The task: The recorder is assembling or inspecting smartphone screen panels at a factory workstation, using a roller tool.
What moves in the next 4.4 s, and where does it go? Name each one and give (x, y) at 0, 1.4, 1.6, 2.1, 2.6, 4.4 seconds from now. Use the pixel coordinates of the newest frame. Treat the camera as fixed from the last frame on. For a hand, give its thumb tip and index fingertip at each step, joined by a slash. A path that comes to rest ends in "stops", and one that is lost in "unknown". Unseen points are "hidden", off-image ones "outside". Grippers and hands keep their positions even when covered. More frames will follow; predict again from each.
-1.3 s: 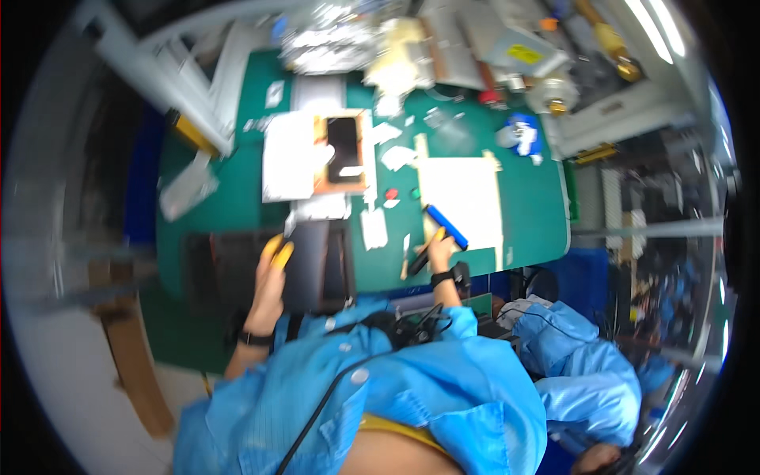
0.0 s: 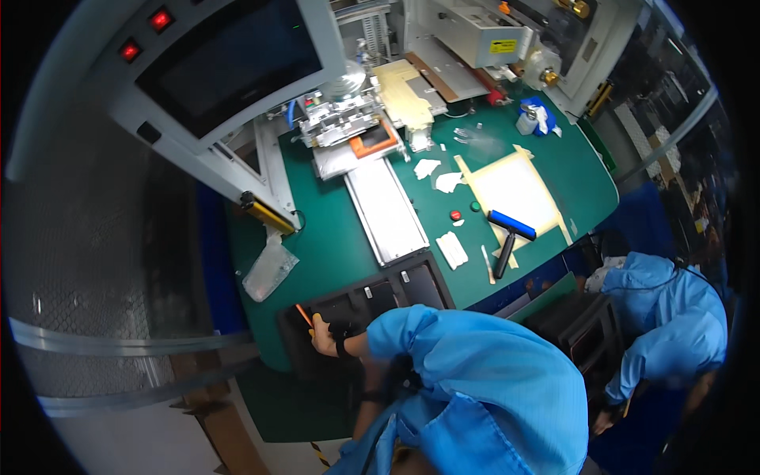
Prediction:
blue roller with black handle: (509, 234) (509, 234) (509, 234) (497, 197) (438, 212) (499, 223)
orange-edged smartphone: (309, 321) (377, 250) (381, 270) (389, 277) (376, 298) hidden
left hand: (388, 354)/(376, 349) (382, 253)/(373, 239) (387, 272)/(377, 257) (396, 279)/(388, 267) (379, 301)/(370, 288) (309, 337)/(299, 338)
right hand: (315, 323)/(316, 325) (418, 190)/(422, 180) (471, 200)/(475, 204) (494, 194)/(492, 199) (434, 214)/(443, 219) (493, 224)/(500, 228)

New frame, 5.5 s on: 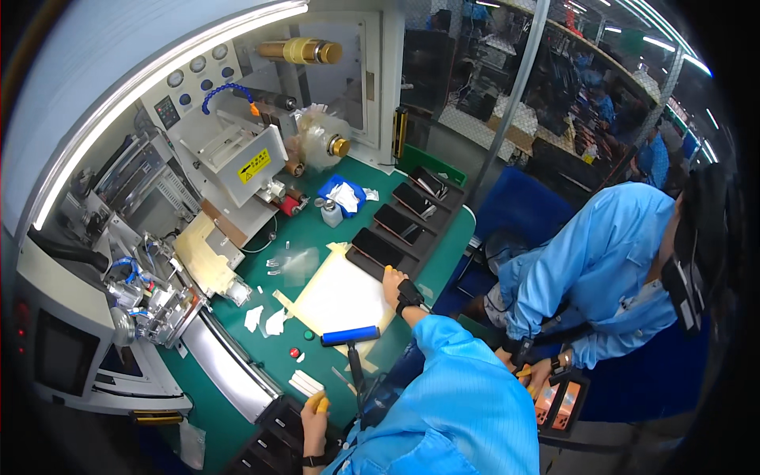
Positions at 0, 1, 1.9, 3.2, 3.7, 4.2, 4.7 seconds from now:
blue roller with black handle: (351, 344) (351, 344) (351, 344) (351, 344) (294, 329) (261, 365) (275, 376)
black foam tray of phones: (406, 221) (342, 375) (273, 460) stops
orange-edged smartphone: (430, 183) (380, 305) (291, 428) (245, 437) (256, 439) (256, 446) (250, 446)
orange-edged smartphone: (414, 201) (342, 346) (259, 452) (229, 459) (229, 459) hidden hidden
left hand: (323, 403)/(320, 395) (303, 448)/(283, 431) outside (253, 442)/(243, 429) (262, 445)/(253, 433) (260, 452)/(251, 440) (245, 451)/(240, 441)
right hand: (389, 277)/(388, 274) (400, 285)/(398, 284) (312, 423)/(306, 416) (301, 334)/(309, 331) (299, 318)/(304, 320) (263, 356)/(276, 352) (281, 373)/(295, 370)

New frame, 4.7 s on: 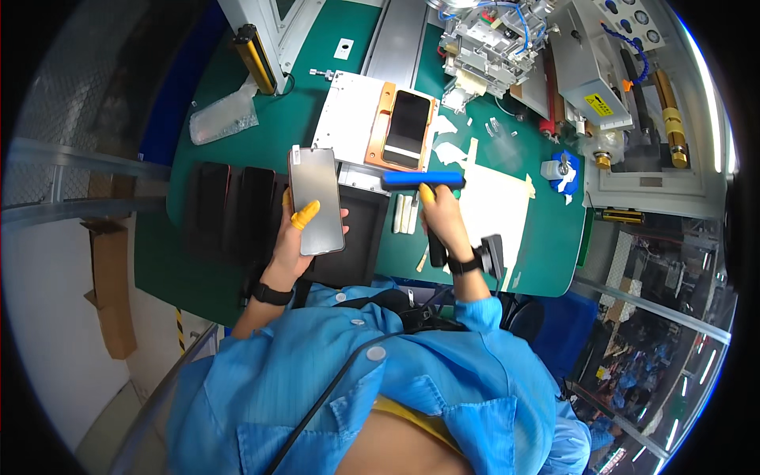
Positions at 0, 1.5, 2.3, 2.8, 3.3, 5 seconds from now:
blue roller with black handle: (425, 190) (471, 239) (471, 239) (471, 239) (471, 239) (481, 227)
orange-edged smartphone: (317, 201) hidden (409, 132) stops
orange-edged smartphone: hidden (308, 218) (312, 222) (298, 228) (306, 220) (325, 213)
left hand: (313, 203)/(311, 184) (188, 221)/(186, 211) (210, 223)/(197, 214) (210, 219)/(207, 214) (236, 180)/(229, 167) (316, 214)/(333, 197)
right hand: (422, 190)/(427, 201) (386, 228)/(399, 219) (399, 240)/(412, 237) (371, 238)/(379, 231) (322, 225)/(334, 213) (476, 218)/(473, 222)

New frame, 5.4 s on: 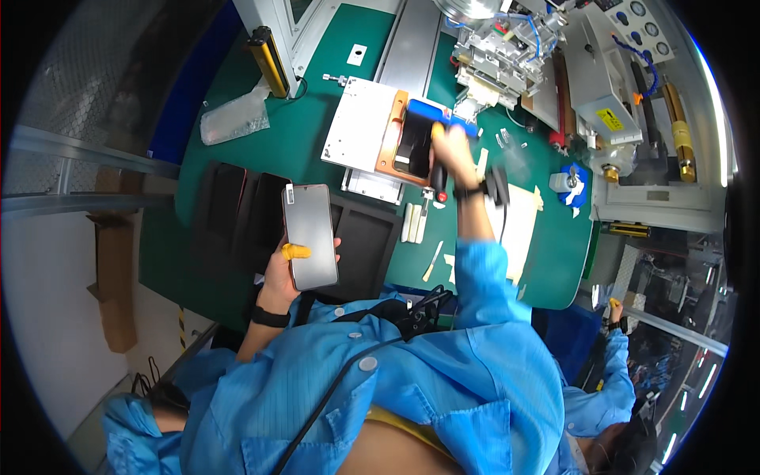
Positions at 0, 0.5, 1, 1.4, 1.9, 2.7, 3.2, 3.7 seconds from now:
blue roller with black handle: (442, 128) (441, 129) (446, 111) (471, 213) (508, 230) (471, 226) stops
orange-edged smartphone: (311, 236) (311, 234) (312, 237) (324, 229) (350, 237) (341, 214) (349, 204) (341, 215)
left hand: (299, 236)/(319, 219) (300, 236)/(317, 216) (300, 234)/(322, 222) (299, 214)/(333, 210) (327, 217)/(355, 220) (348, 234)/(348, 204) (349, 231)/(353, 198) (341, 237)/(340, 198)
right hand: (433, 128)/(434, 143) (432, 133)/(436, 151) (437, 108)/(434, 121) (464, 215)/(468, 222) (498, 223)/(492, 230) (454, 221)/(447, 219) (437, 220)/(438, 222) (433, 221)/(433, 222)

